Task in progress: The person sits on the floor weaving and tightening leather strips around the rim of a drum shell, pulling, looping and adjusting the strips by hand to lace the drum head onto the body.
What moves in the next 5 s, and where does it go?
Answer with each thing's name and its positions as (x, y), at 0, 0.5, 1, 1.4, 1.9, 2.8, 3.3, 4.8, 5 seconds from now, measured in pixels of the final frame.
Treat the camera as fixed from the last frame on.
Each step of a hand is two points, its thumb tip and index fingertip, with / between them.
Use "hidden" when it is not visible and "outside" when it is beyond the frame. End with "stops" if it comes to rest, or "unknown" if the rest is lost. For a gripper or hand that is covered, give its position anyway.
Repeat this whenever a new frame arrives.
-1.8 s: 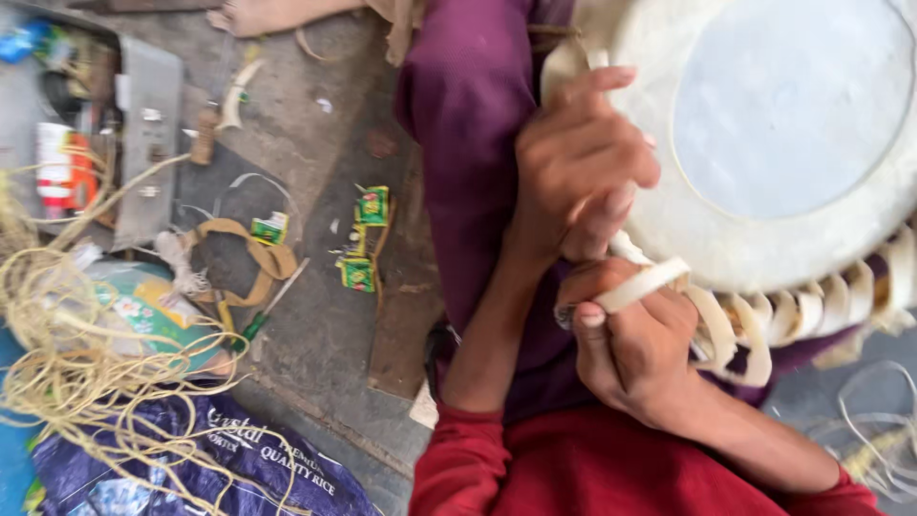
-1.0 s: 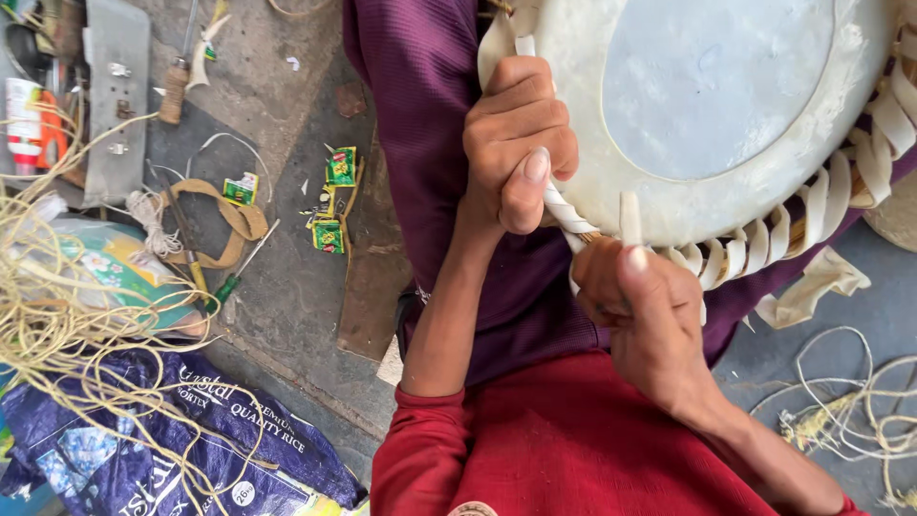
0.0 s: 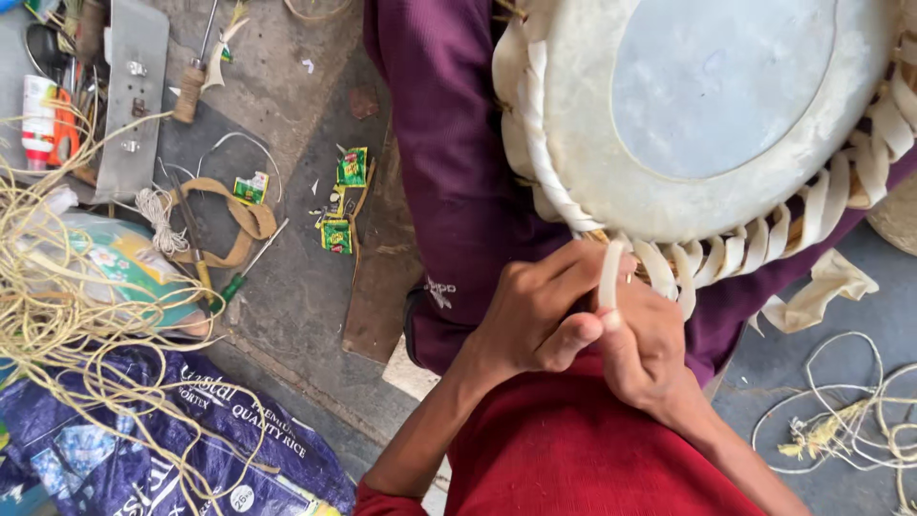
drum with pale hide head: (709, 79) (721, 86) (706, 129) (689, 34) outside (730, 29) (732, 36) (712, 20) (704, 39)
cream leather lacing strip: (612, 272) (620, 267) (626, 285) (600, 207) (624, 234) (686, 258) (689, 281) (738, 254) (767, 222)
small grey rag: hidden hidden hidden hidden (670, 258) hidden hidden (751, 352) (767, 288)
left hand: (596, 319)/(621, 257) (619, 306)/(619, 272) (602, 309)/(614, 307) (562, 186)/(569, 142) (550, 90)/(574, 68) (624, 129)/(646, 86) (623, 127)/(648, 99) (583, 95)/(612, 78) (588, 100)/(616, 72)
right hand: (606, 313)/(597, 327) (624, 300)/(612, 331) (643, 316)/(641, 371) (635, 220)/(618, 286) (692, 236)/(691, 208) (683, 213)/(733, 209) (688, 244)/(713, 242) (763, 291)/(719, 287) (823, 268)/(768, 273)

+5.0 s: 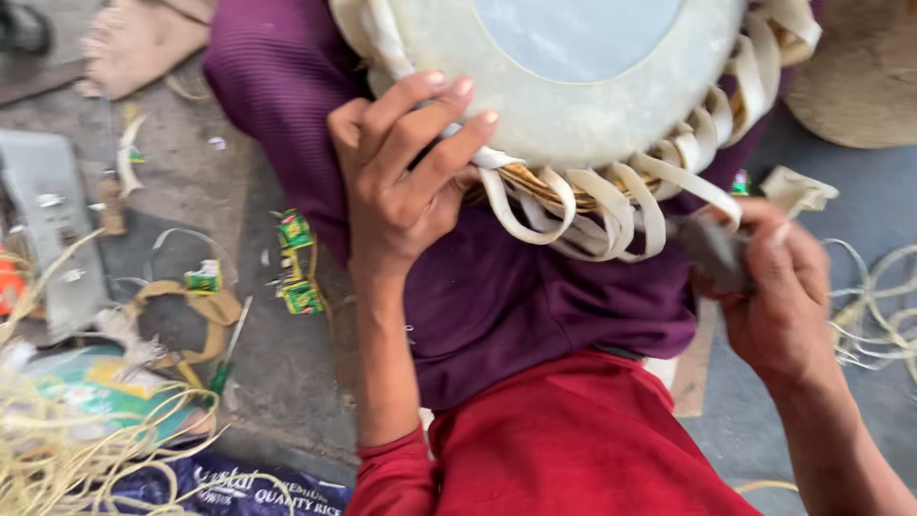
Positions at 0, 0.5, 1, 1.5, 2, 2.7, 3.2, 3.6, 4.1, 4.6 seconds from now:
drum with pale hide head: (566, 50) (570, 44) (579, 46) (579, 45) (580, 30) (552, 49) (552, 49) (552, 49) (568, 4) (591, 16)
cream leather lacing strip: (695, 189) (683, 229) (744, 265) (699, 257) (725, 206) (718, 139) (507, 273) (562, 262) (525, 213) (602, 209)
small grey rag: (714, 254) (741, 308) (773, 368) (729, 324) (691, 281) (718, 227) (730, 301) (471, 231) hidden hidden
left hand: (475, 140)/(488, 113) (472, 137)/(490, 109) (498, 148)/(495, 111) (515, 185)/(511, 133) (564, 121)/(555, 115) (582, 257)/(546, 222) (503, 329)/(483, 321) (572, 346)/(546, 342) (362, 236)/(402, 167) (460, 138)/(489, 141)
right hand: (759, 223)/(711, 238) (621, 239)/(646, 229) (819, 265)/(804, 326) (706, 321)/(695, 290) (808, 262)/(752, 296) (751, 219)/(737, 196) (697, 299)/(697, 282) (483, 250)/(488, 213) (536, 243)/(526, 248) (635, 235)/(601, 268)

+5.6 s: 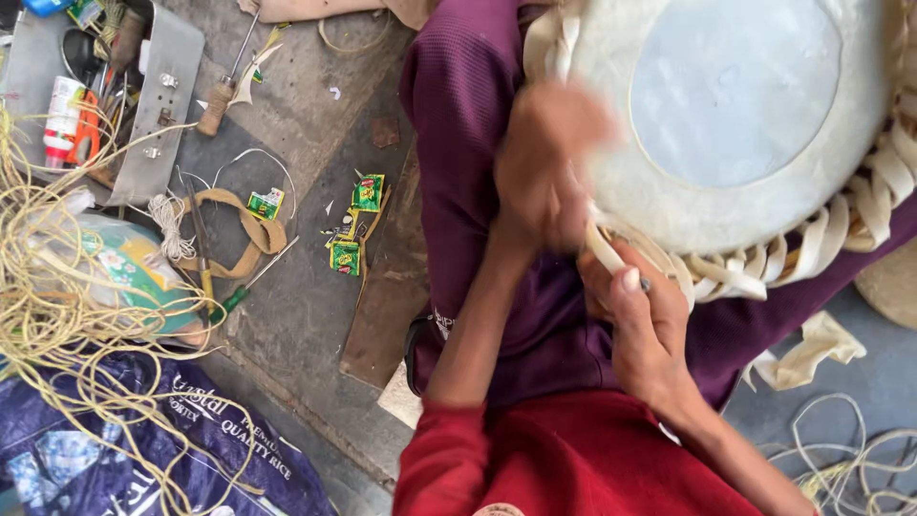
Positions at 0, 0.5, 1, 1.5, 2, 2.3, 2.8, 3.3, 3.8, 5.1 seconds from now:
drum with pale hide head: (731, 89) (730, 167) (702, 139) (732, 133) (702, 136) (688, 141) (707, 115) (713, 121) (708, 128) (711, 117)
cream leather lacing strip: (605, 251) (713, 337) (651, 279) (805, 227) (659, 275) (677, 326) (644, 341) (661, 341) (708, 306) (791, 283)
small grey rag: hidden hidden hidden (721, 245) (696, 319) (743, 321) (736, 312) hidden hidden (815, 405)
left hand: (582, 177)/(629, 145) (674, 346)/(679, 345) (595, 284)/(595, 237) (635, 202)/(645, 202) (645, 209)/(638, 191) (643, 214)/(635, 192) (648, 221)/(636, 193) (643, 218)/(633, 192) (645, 210)/(635, 174) (637, 208)/(625, 171)
right hand: (628, 274)/(590, 274) (685, 352)/(651, 370) (676, 309)/(636, 341) (801, 257)/(734, 261) (708, 299)/(718, 290) (715, 270)/(768, 269) (713, 272)/(727, 275) (733, 294)/(710, 291) (778, 296)/(758, 291) (829, 319)/(802, 367)

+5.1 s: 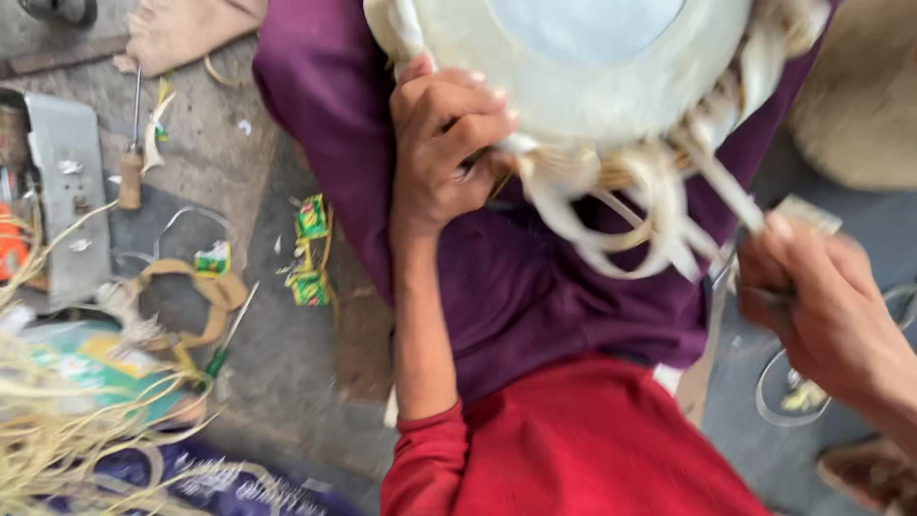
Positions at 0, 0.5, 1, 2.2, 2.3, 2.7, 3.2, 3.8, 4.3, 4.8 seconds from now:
drum with pale hide head: (580, 46) (582, 77) (584, 73) (576, 36) (572, 46) (572, 65) (572, 65) (563, 24) (576, 82) (610, 48)
cream leather lacing strip: (724, 186) (722, 183) (757, 168) (669, 162) (659, 158) (643, 194) (589, 227) (551, 205) (448, 218) (524, 164)
small grey rag: (774, 301) (731, 237) (692, 178) hidden hidden (678, 258) hidden hidden hidden hidden
left hand: (543, 160)/(519, 126) (539, 171)/(515, 131) (537, 172)/(512, 133) (579, 187)/(543, 164) (585, 173)/(547, 158) (590, 222)/(567, 206) (593, 297)/(560, 287) (524, 214)/(514, 199) outside/(449, 16) outside
right hand: (765, 212)/(753, 267) (696, 194)/(705, 172) (807, 192)/(738, 211) unknown

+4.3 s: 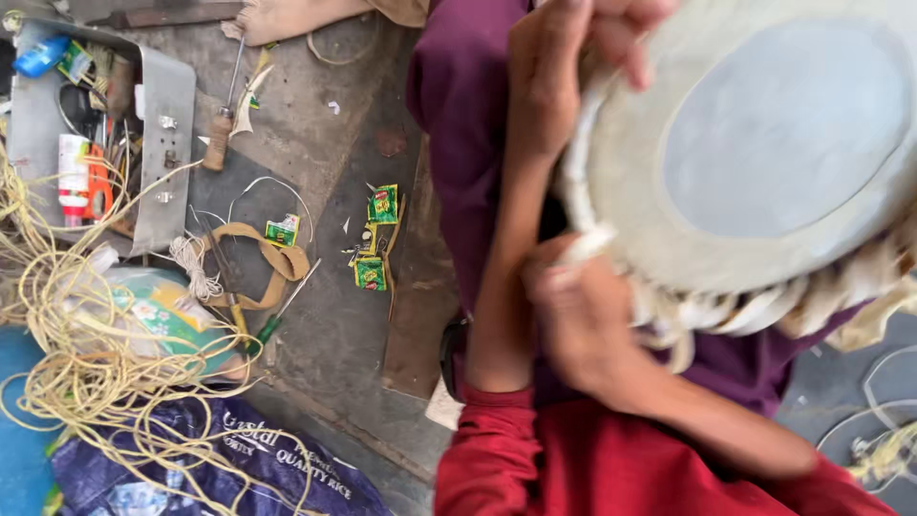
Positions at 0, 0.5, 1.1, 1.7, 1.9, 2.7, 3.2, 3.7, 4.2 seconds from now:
drum with pale hide head: (767, 129) (817, 99) (838, 88) (832, 89) (819, 85) (807, 86) (792, 158) (769, 182) (797, 98)
cream leather lacing strip: (587, 247) (707, 211) (734, 207) (743, 217) (740, 222) (716, 231) (717, 317) (724, 332) (809, 241)
left hand: outside/(631, 38) outside/(639, 18) (659, 127)/(660, 136) (601, 169)/(648, 120) (595, 150)/(579, 151) (603, 194)/(606, 177) (724, 356)/(729, 331) (721, 379)/(720, 364) (656, 241)/(690, 209)
right hand: (552, 262)/(541, 267) (693, 224)/(650, 254) (769, 229)/(747, 292) (770, 257)/(712, 304) (765, 269)/(702, 306) (742, 280)/(692, 321) (716, 347)/(692, 368) (725, 365)/(696, 391) (811, 261)/(733, 294)

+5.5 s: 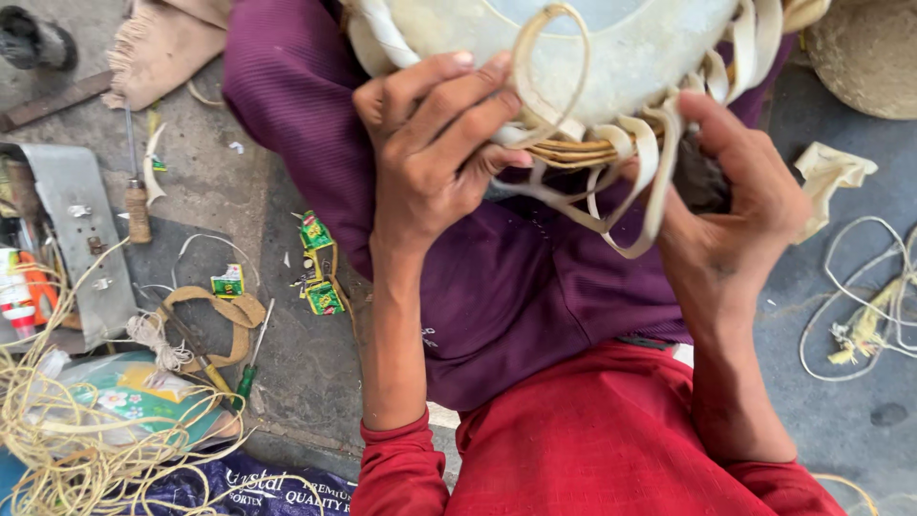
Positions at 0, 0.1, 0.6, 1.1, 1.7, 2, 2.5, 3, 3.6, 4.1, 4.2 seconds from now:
drum with pale hide head: (559, 40) (552, 41) (549, 33) (551, 33) (554, 20) (561, 14) (584, 20) (556, 31) (550, 39) (576, 35) (575, 63)
cream leather lacing strip: (652, 208) (647, 205) (642, 205) (634, 215) (642, 214) (635, 223) (746, 183) (706, 178) (649, 186) (745, 156) (761, 146)
small grey rag: (699, 175) (695, 176) (678, 183) hidden hidden hidden (713, 249) hidden hidden (802, 318) (773, 258)
left hand: (537, 148)/(514, 94) (533, 147)/(513, 95) (535, 146)/(509, 95) (533, 149)/(508, 94) (531, 145)/(508, 97) (532, 142)/(512, 95) (540, 131)/(526, 82) (524, 141)/(505, 91) (516, 147)/(499, 94) (507, 124)/(509, 93) (513, 136)/(498, 92)
right hand: (646, 161)/(700, 121) (630, 154)/(682, 116) (645, 154)/(693, 148) (624, 175)/(637, 160) (632, 172)/(630, 167) (628, 172)/(618, 171) (789, 169)/(736, 174) (633, 170)/(683, 145) (604, 218)/(624, 197) (768, 269)/(771, 246) (761, 269)/(764, 228)

